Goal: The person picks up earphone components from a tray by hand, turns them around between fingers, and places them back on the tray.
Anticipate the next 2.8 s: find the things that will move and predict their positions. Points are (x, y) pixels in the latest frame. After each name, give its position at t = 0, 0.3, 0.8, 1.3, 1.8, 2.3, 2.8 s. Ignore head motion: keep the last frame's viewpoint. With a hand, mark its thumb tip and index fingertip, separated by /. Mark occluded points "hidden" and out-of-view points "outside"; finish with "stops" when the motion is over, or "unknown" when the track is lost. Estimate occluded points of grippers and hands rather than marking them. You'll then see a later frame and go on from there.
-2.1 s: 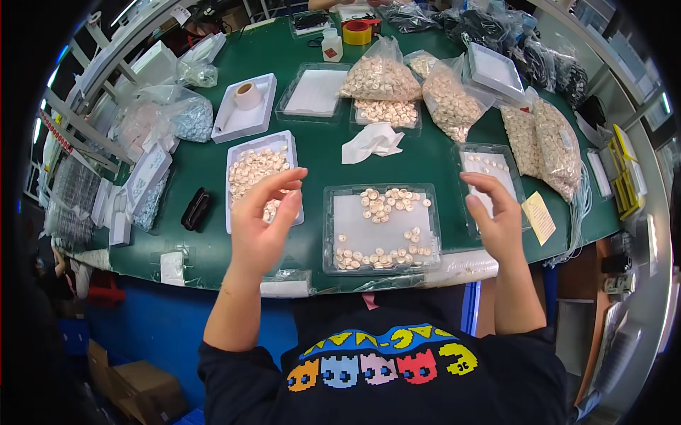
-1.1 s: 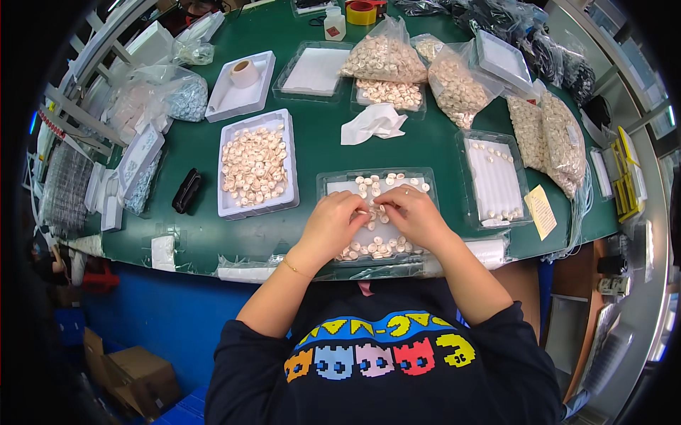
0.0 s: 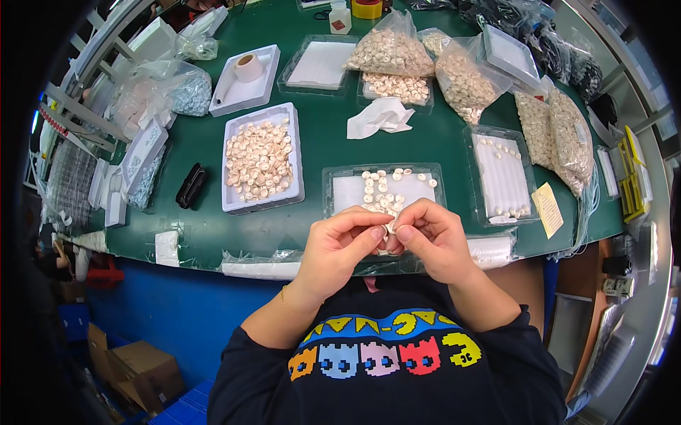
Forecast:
white earphone shell: (384, 231) (379, 231) (370, 232) (374, 241) (378, 249) (366, 243) (365, 243)
white earphone shell: (392, 226) (396, 232) (407, 221) (393, 243) (395, 246) (406, 243) (405, 241)
left hand: (378, 233)/(389, 219) (382, 239)/(392, 223) (366, 234)/(372, 222) (371, 248)/(370, 225) (376, 255)/(372, 241) (365, 241)/(377, 241) (363, 242)/(375, 241)
right hand: (404, 231)/(399, 229) (401, 231)/(395, 225) (412, 221)/(401, 210) (396, 248)/(397, 232) (396, 251)/(405, 235) (409, 239)/(401, 224) (408, 238)/(397, 225)

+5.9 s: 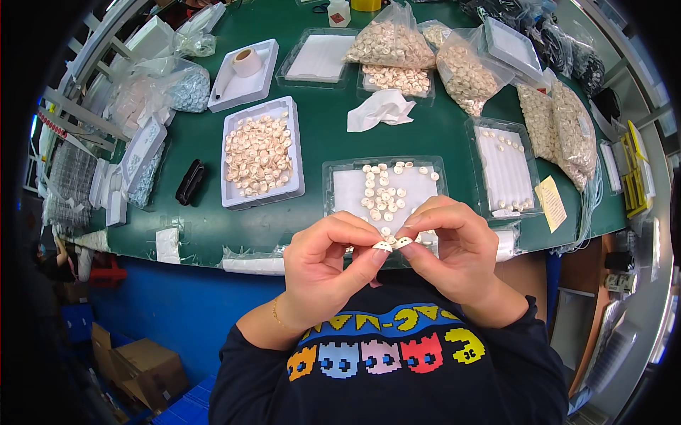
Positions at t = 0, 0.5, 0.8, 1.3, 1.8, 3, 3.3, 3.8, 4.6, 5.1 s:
white earphone shell: (382, 246) (369, 240) (370, 240) (371, 219) hidden hidden hidden hidden hidden hidden
white earphone shell: (402, 242) (415, 237) (415, 236) (380, 223) hidden hidden hidden hidden hidden hidden
white earphone shell: hidden hidden hidden hidden hidden (374, 210) (379, 226) (379, 240) (385, 247) (385, 247)
white earphone shell: hidden hidden hidden hidden hidden (394, 210) (396, 227) (408, 236) (405, 244) (403, 249)
left hand: (381, 253)/(375, 241) (364, 237)/(383, 236) (365, 236)/(385, 234) (372, 224)/(385, 204) (318, 161)/(319, 148) (370, 215)/(377, 204) (377, 232)/(378, 205) (375, 246)/(374, 213) (380, 254)/(380, 235) (379, 250)/(375, 238)
right hand: (406, 244)/(411, 225) (414, 232)/(412, 217) (417, 233)/(410, 220) (399, 211)/(389, 204) (407, 198)/(403, 184) (403, 213)/(403, 209) (402, 234)/(402, 224) (412, 239)/(403, 229) (407, 250)/(414, 218) (407, 250)/(409, 238)

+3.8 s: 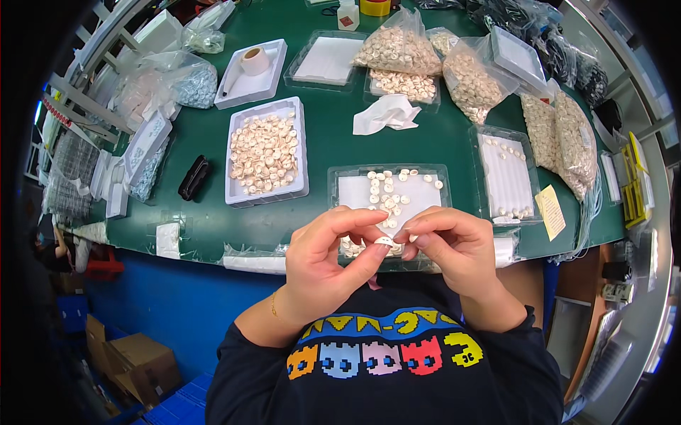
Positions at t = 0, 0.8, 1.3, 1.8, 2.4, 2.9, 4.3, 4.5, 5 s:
white earphone shell: (384, 241) (390, 248) (390, 247) (380, 241) (377, 253) (406, 291) (378, 231) (381, 230) (376, 232)
white earphone shell: (413, 238) (410, 245) (408, 250) (420, 243) (420, 241) (429, 235) (424, 227) (434, 218) (446, 218)
left hand: (380, 247)/(381, 214) (385, 254)/(385, 236) (384, 250)/(381, 239) (379, 240)/(390, 237) (383, 253)/(388, 244) (395, 270)/(405, 272) (373, 229)/(384, 232) stops
right hand: (416, 242)/(408, 231) (411, 251)/(419, 220) (411, 251)/(414, 239) (424, 240)/(414, 227) (423, 241)/(414, 227) (431, 237)/(426, 219) (428, 226)/(418, 212) (437, 216)/(430, 200) (446, 217)/(444, 200)

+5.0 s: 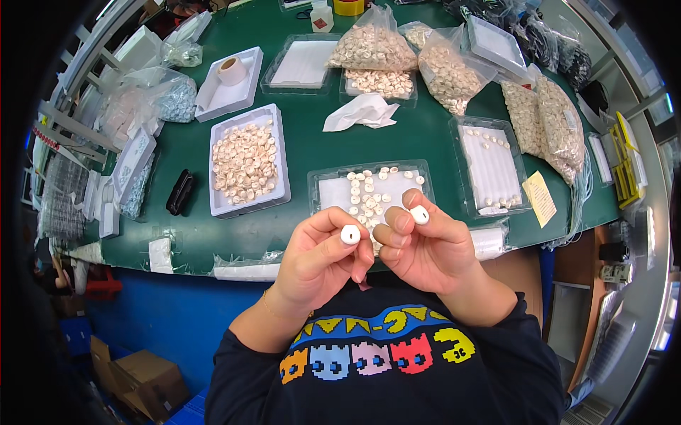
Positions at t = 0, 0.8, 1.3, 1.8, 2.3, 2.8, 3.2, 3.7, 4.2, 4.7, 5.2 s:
white earphone shell: (350, 235) (369, 229) hidden hidden hidden hidden hidden hidden hidden hidden hidden
white earphone shell: hidden hidden hidden hidden hidden hidden hidden (347, 216) (351, 236) (366, 255) hidden
white earphone shell: hidden hidden hidden hidden hidden hidden hidden (392, 217) (391, 234) (389, 244) (395, 245)
left hand: (346, 233)/(358, 234) (368, 231)/(377, 224) (260, 156)/(266, 143) (356, 216)/(350, 208) (354, 217)/(350, 208) (355, 217)/(349, 209) (358, 207)/(357, 206) (350, 217)/(364, 209) (353, 242)/(366, 224) (360, 254)/(370, 230) (355, 255)/(396, 243)
right hand: (420, 214)/(415, 197) (381, 227)/(366, 216) (410, 189)/(401, 177) (392, 202)/(391, 195) (391, 199)/(392, 196) (391, 196)/(392, 193) (396, 193)/(389, 186) (393, 224)/(392, 205) (391, 239)/(393, 219) (388, 250)/(404, 223) (392, 247)/(418, 216)

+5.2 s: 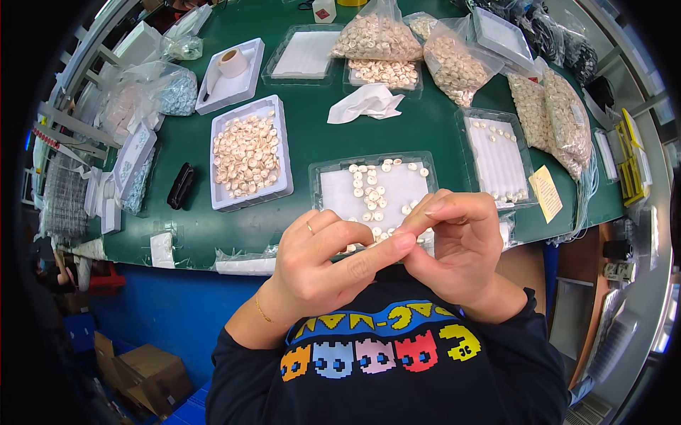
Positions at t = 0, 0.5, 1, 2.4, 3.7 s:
white earphone shell: hidden hidden hidden (362, 252) (358, 230)
left hand: (359, 250)/(402, 238) (346, 248)/(370, 231) (366, 253)/(407, 249) (359, 258)/(346, 222) (353, 229)/(374, 232)
right hand: (398, 243)/(427, 211) (407, 247)/(443, 213) (403, 249)/(434, 222) (401, 246)/(418, 229) (411, 227)/(395, 212)

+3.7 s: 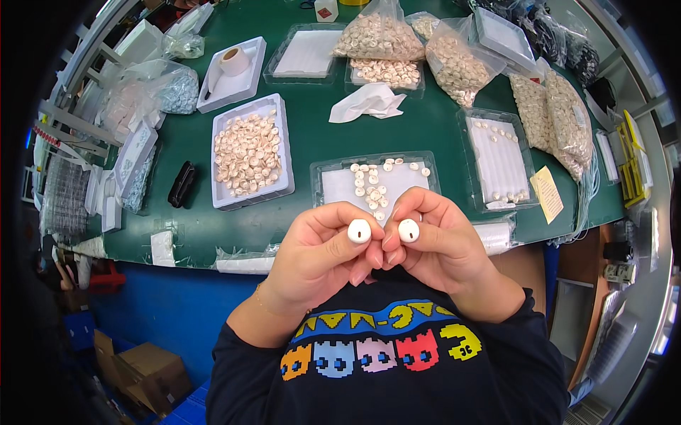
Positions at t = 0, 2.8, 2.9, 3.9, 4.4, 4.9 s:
white earphone shell: (359, 231) (372, 240) (371, 238) (359, 237) (363, 221) hidden
white earphone shell: (409, 231) (388, 239) (389, 239) (404, 232) (399, 210) hidden
left hand: (354, 229)/(375, 232) (367, 244)/(363, 231) (367, 243)/(364, 229) (356, 236)/(374, 233) (357, 218)/(368, 215) (271, 140)/(277, 127)
right hand: (412, 227)/(396, 212) (393, 241)/(396, 227) (393, 242)/(396, 226) (406, 228)/(395, 215) (396, 208)/(393, 198) (390, 205)/(384, 200)

